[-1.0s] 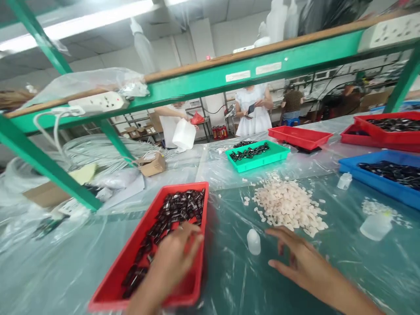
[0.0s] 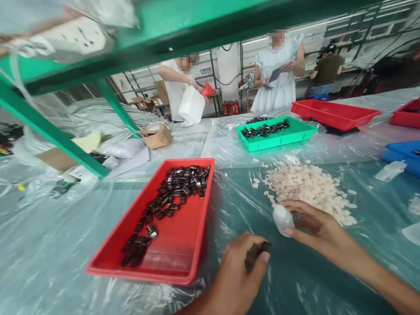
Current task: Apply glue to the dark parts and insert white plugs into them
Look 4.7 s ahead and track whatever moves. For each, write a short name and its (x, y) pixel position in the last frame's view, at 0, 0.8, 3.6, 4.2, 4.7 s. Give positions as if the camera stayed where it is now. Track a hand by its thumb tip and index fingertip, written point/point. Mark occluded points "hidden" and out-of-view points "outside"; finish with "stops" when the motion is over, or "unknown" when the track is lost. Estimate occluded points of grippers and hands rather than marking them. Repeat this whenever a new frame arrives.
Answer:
translucent glue bottle: (283, 219) (277, 224) (275, 230) stops
dark plastic part: (256, 253) (239, 238) (242, 230) (252, 237) (252, 237)
left hand: (262, 254)/(270, 255) (249, 233)/(250, 226) (244, 230)/(248, 230) unknown
right hand: (281, 226)/(277, 207) (277, 235)/(273, 214) unknown

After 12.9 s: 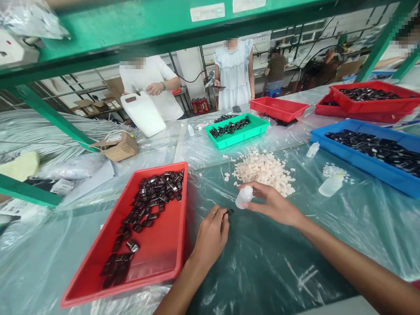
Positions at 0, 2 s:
translucent glue bottle: (244, 197) (248, 204)
left hand: (231, 215)/(231, 215) (225, 203)/(225, 204)

